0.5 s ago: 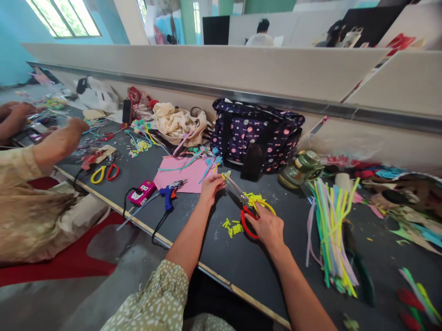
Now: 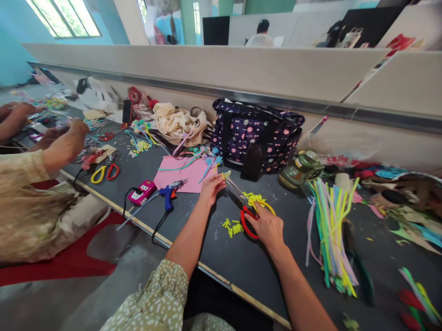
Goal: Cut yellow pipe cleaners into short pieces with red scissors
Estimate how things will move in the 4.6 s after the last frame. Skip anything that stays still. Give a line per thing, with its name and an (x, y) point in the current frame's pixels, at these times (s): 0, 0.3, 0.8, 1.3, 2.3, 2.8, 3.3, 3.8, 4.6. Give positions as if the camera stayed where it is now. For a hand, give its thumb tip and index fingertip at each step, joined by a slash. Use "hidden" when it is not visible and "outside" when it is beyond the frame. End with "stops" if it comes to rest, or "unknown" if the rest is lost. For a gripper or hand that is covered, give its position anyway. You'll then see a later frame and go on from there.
red and yellow scissors: (247, 204) (247, 205) (245, 204) (245, 204) (247, 201) (254, 201) (260, 202) (258, 201) (254, 201)
short yellow pipe cleaner piece: (226, 179) (226, 180) (225, 181) (226, 182) (225, 180) (225, 180) (237, 191) hidden hidden
left hand: (224, 178)/(222, 176) (224, 179)/(222, 176) (225, 178)/(224, 177) (225, 179)/(224, 178) (223, 179)/(222, 177) (226, 180)/(224, 179) (233, 190)/(238, 190) (219, 183)/(224, 175) (222, 186)/(228, 170)
right hand: (247, 213)/(253, 205) (247, 213)/(253, 205) (245, 213)/(251, 205) (244, 213)/(251, 207) (242, 212)/(253, 205) (252, 209)/(261, 207) (257, 208)/(265, 207) (255, 208)/(263, 209) (253, 209)/(262, 206)

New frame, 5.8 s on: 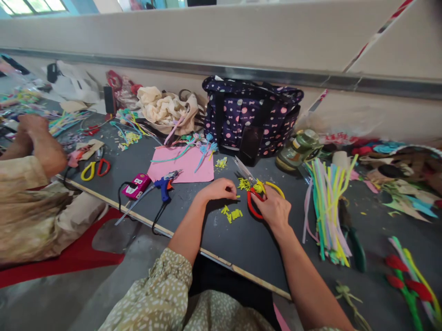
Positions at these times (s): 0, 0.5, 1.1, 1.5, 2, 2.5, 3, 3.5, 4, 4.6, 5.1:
red and yellow scissors: (255, 185) (250, 188) (244, 191) stops
short yellow pipe cleaner piece: (237, 197) (222, 166) stops
left hand: (236, 199)/(235, 198) (223, 167)/(221, 166) stops
right hand: (253, 193)/(261, 192) (249, 196)/(256, 195) (243, 200)/(251, 193) (243, 200)/(251, 197) (243, 200)/(251, 194) (244, 199)/(251, 191) (244, 199)/(250, 197) stops

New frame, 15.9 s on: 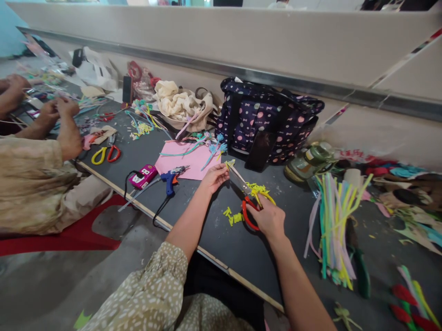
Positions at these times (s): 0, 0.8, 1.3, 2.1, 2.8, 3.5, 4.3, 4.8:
red and yellow scissors: (249, 193) (250, 193) (250, 193) (249, 195) (249, 194) (249, 195) (256, 193) (259, 194)
short yellow pipe cleaner piece: (228, 166) (228, 167) (228, 167) (228, 167) (228, 167) (230, 169) (237, 170) (220, 163)
left hand: (228, 169)/(225, 166) (228, 167)/(227, 167) (226, 166)/(227, 166) (229, 168)/(227, 167) (230, 170)/(227, 169) (228, 170)/(227, 169) (236, 175)/(234, 174) (222, 165)/(221, 165)
right hand: (246, 204)/(256, 205) (248, 203)/(257, 204) (248, 203)/(258, 202) (247, 204)/(256, 198) (247, 204)/(254, 202) (248, 203)/(255, 201) (253, 201)/(262, 199) (256, 199)/(263, 198)

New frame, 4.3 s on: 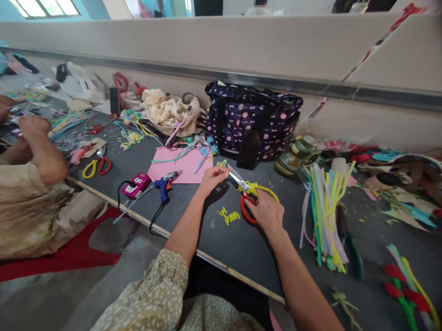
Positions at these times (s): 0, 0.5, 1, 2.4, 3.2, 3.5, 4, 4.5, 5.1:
red and yellow scissors: (249, 191) (252, 191) (260, 185) hidden (256, 185) (250, 191) (245, 191) stops
short yellow pipe cleaner piece: (228, 170) (212, 166) (237, 182) hidden hidden hidden hidden hidden hidden
short yellow pipe cleaner piece: hidden hidden hidden (235, 212) (236, 183) (223, 168) (219, 167) stops
left hand: (227, 175)/(226, 174) (214, 167)/(212, 167) (235, 182)/(235, 183) (236, 215)/(237, 214) (235, 186)/(233, 183) (223, 170)/(221, 167) (219, 168)/(218, 167) stops
right hand: (247, 199)/(255, 196) (249, 197)/(256, 195) (257, 191)/(260, 192) unknown

